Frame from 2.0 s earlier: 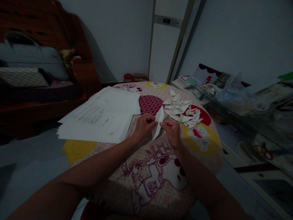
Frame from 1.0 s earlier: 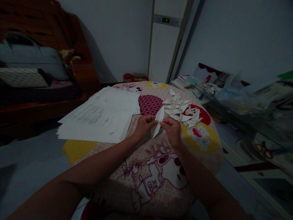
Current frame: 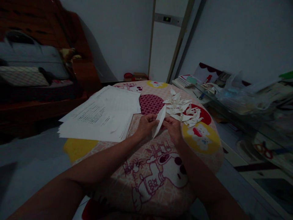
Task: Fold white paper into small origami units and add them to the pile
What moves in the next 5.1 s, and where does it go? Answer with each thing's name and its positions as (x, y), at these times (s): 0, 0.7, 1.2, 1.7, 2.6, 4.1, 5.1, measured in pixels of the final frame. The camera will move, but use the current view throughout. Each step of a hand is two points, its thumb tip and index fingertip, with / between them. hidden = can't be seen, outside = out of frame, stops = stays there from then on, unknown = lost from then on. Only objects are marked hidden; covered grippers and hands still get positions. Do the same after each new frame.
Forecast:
folded white origami paper: (160, 120) (160, 123) (160, 124) (159, 125) (156, 125) (154, 126) (151, 125)
left hand: (161, 122)/(160, 120) (161, 122)/(161, 121) (162, 123)/(161, 120) (161, 122)/(158, 123) (158, 120)/(155, 123) (156, 118)/(152, 120) (155, 118)/(152, 121)
right hand: (161, 121)/(162, 121) (160, 121)/(163, 124) (161, 120)/(161, 124) (161, 122)/(160, 124) (157, 124)/(160, 130) (152, 130)/(153, 133) (155, 129)/(152, 126)

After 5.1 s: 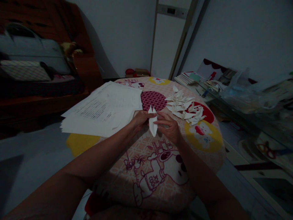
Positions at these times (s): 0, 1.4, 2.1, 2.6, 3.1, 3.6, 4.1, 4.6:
folded white origami paper: (153, 122) (153, 126) (154, 128) (157, 126) (159, 125) (160, 125) (159, 122) (161, 119)
left hand: (157, 115)/(153, 118) (157, 121)/(153, 121) (156, 122)/(157, 117) (159, 122)/(160, 115) (159, 122)/(159, 109) (160, 128)/(161, 109) (159, 123)/(158, 104) (161, 121)/(160, 110)
right hand: (156, 126)/(153, 124) (157, 126)/(151, 124) (157, 126)/(151, 124) (158, 123)/(160, 127) (159, 122)/(162, 125) (159, 123)/(162, 126) (161, 121)/(163, 123) (163, 118)/(164, 122)

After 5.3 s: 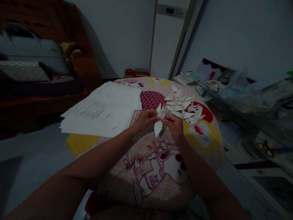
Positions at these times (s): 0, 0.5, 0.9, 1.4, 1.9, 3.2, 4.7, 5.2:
folded white origami paper: (160, 120) (160, 120) (160, 119) (160, 119) (159, 119) (161, 121) (160, 124) (160, 126)
left hand: (162, 119)/(156, 119) (161, 119)/(155, 120) (160, 118)/(155, 120) (161, 118)/(156, 117) (160, 117)/(154, 112) (155, 120)/(160, 107) (159, 122)/(155, 122) (159, 118)/(160, 119)
right hand: (161, 119)/(163, 121) (161, 118)/(163, 121) (162, 118)/(163, 121) (162, 118)/(163, 121) (165, 115)/(164, 119) (164, 118)/(164, 122) (161, 122)/(163, 121) (164, 122)/(163, 121)

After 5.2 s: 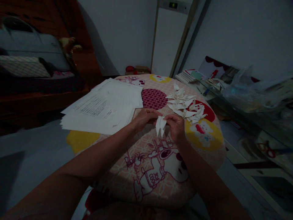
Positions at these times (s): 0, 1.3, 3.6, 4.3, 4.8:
folded white origami paper: (161, 125) (160, 126) (169, 127) (166, 128) (165, 127)
left hand: (160, 117)/(161, 117) (160, 116)/(158, 120) (163, 123)/(162, 124) (162, 123)/(160, 123) (161, 122)/(162, 118)
right hand: (165, 120)/(165, 120) (163, 116)/(163, 122) (161, 127)/(160, 128) (164, 121)/(165, 123) (164, 121)/(164, 122)

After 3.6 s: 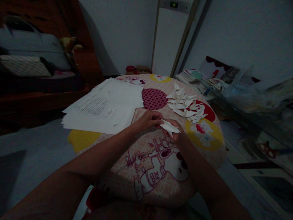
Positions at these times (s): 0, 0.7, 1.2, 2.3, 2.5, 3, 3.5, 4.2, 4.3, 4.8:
folded white origami paper: (169, 127) (167, 128) (165, 126) (163, 127) (162, 116) (165, 115) (165, 115) (165, 113) (165, 112) (166, 115)
left hand: (164, 123)/(162, 124) (162, 123)/(161, 123) (161, 121)/(163, 118) (161, 121)/(158, 124) (157, 113)/(157, 115) (160, 116)/(161, 118) (161, 116)/(160, 118) (161, 113)/(158, 117) (160, 111)/(156, 116) (165, 114)/(158, 117)
right hand: (161, 126)/(161, 128) (164, 121)/(165, 123) (164, 120)/(165, 122) (161, 120)/(163, 123) (173, 110)/(167, 112) (162, 117)/(162, 118) (164, 117)/(162, 121) (170, 113)/(168, 119) (173, 112)/(168, 117) (167, 114)/(166, 121)

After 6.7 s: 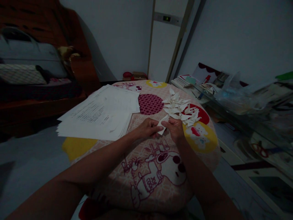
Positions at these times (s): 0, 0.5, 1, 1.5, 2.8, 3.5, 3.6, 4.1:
folded white origami paper: (163, 125) (162, 124) (162, 124) (159, 118) (159, 123) (158, 124) (158, 125) (157, 122)
left hand: (165, 130)/(160, 134) (165, 129)/(158, 134) (162, 128)/(156, 133) (161, 124)/(156, 128) (162, 125)/(157, 131) (156, 130)/(157, 130) (155, 131)/(156, 131) (156, 124)/(155, 125)
right hand: (162, 122)/(166, 130) (160, 122)/(164, 126) (166, 119)/(165, 118) (163, 123)/(160, 123) (162, 120)/(164, 123) (167, 119)/(166, 116) (165, 122)/(163, 119) (163, 124)/(163, 119)

